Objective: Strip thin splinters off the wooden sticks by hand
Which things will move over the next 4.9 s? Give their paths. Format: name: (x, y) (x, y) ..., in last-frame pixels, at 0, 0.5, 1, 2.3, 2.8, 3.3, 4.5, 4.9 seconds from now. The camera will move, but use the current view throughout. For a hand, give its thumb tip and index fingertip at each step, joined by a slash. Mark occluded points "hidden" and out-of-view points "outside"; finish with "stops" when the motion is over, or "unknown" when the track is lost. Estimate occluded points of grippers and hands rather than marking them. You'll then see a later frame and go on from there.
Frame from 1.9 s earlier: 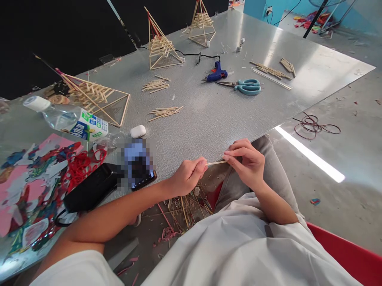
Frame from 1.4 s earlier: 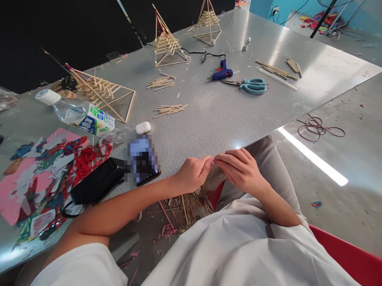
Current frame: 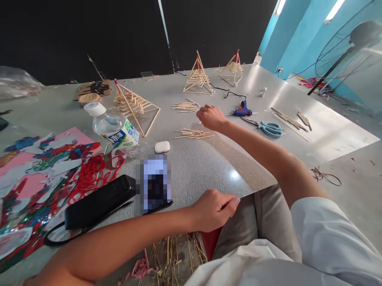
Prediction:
thin wooden stick: hidden hidden (225, 173) (235, 193) (234, 191) (232, 195) (238, 196) (237, 199)
left hand: (238, 201)/(226, 216) (237, 201)/(227, 214) (221, 172)/(229, 190) (236, 196)/(224, 205) (238, 196)/(225, 205) (231, 195)/(222, 204) (235, 199)/(229, 213) (235, 200)/(228, 214)
right hand: (200, 116)/(200, 119) (182, 110)/(183, 110) (231, 172)/(226, 173) (239, 194)/(236, 198) (234, 204)/(232, 195) (237, 199)/(229, 201) (244, 196)/(241, 205) (244, 201)/(236, 206)

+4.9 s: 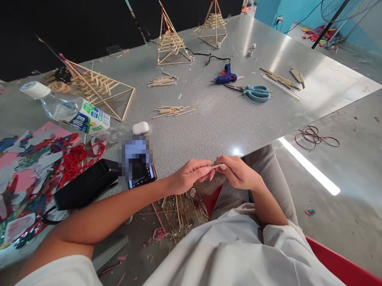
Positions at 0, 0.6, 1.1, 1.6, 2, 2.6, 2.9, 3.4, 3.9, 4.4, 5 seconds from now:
left hand: (212, 167)/(207, 181) (215, 170)/(202, 181) (213, 166)/(206, 179) (216, 170)/(202, 178) (212, 167)/(208, 178) (214, 165)/(214, 175) (212, 164)/(209, 175) (213, 165)/(211, 177) (212, 164)/(216, 175) (214, 167)/(208, 177) (214, 164)/(216, 175)
right hand: (220, 167)/(215, 173) (218, 170)/(214, 174) (221, 166)/(215, 171) (219, 168)/(215, 173) (219, 163)/(215, 166) (221, 161)/(218, 161) (222, 159)/(222, 166) (219, 162)/(218, 166) (220, 160)/(218, 165) (219, 164)/(216, 168) (221, 161)/(217, 164)

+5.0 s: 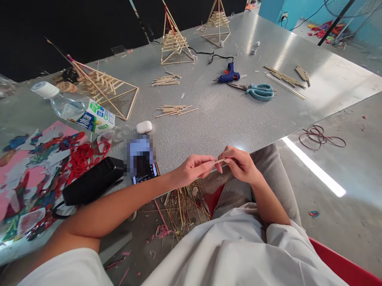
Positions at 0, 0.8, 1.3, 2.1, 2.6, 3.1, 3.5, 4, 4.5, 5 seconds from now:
thin wooden stick: (218, 161) (217, 162) (217, 164) (219, 158) (217, 160) (218, 164) (220, 167) (222, 177) (217, 176) (216, 177)
left hand: (216, 163)/(219, 174) (216, 164)/(213, 175) (219, 166)/(205, 175) (218, 162)/(216, 173) (215, 162)/(209, 177) (219, 165)/(203, 178) (222, 170)/(205, 178) (220, 183)/(203, 187) (222, 181)/(220, 186) (225, 183)/(226, 181)
right hand: (224, 160)/(219, 164) (221, 159)/(220, 164) (220, 164)/(217, 167) (219, 161)/(222, 165) (225, 177)/(227, 180) (228, 165)/(220, 166) (228, 165)/(224, 169) (227, 174)/(236, 186) (229, 178)/(229, 184) (231, 170)/(233, 181)

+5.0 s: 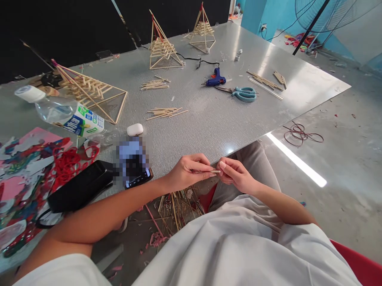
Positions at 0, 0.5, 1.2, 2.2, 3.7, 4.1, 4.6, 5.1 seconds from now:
right hand: (220, 163)/(223, 175) (209, 183)/(211, 182) (221, 174)/(220, 181) (220, 176)/(221, 184) (218, 174)/(220, 184) (219, 173)/(217, 184) (217, 174)/(220, 184) (221, 171)/(216, 170)

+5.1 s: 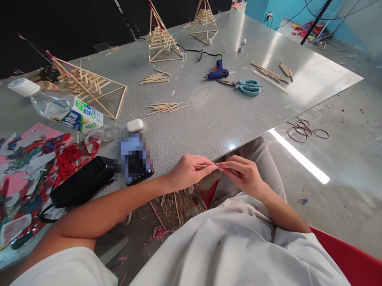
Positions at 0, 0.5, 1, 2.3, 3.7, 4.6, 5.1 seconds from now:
right hand: (223, 168)/(218, 167) (227, 170)/(219, 167) (218, 178)/(206, 173) (222, 165)/(222, 166) (222, 169)/(231, 173) (225, 169)/(217, 172) (221, 167)/(221, 170)

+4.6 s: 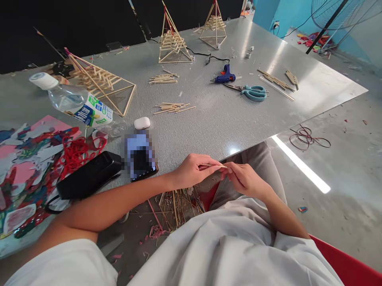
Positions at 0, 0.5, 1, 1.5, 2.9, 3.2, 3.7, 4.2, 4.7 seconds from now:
right hand: (228, 172)/(220, 174) (225, 169)/(224, 172) (227, 168)/(221, 170) (227, 165)/(225, 166) (228, 165)/(225, 170) (222, 167)/(220, 171) (229, 164)/(223, 164) (228, 164)/(226, 176) (224, 166)/(218, 164)

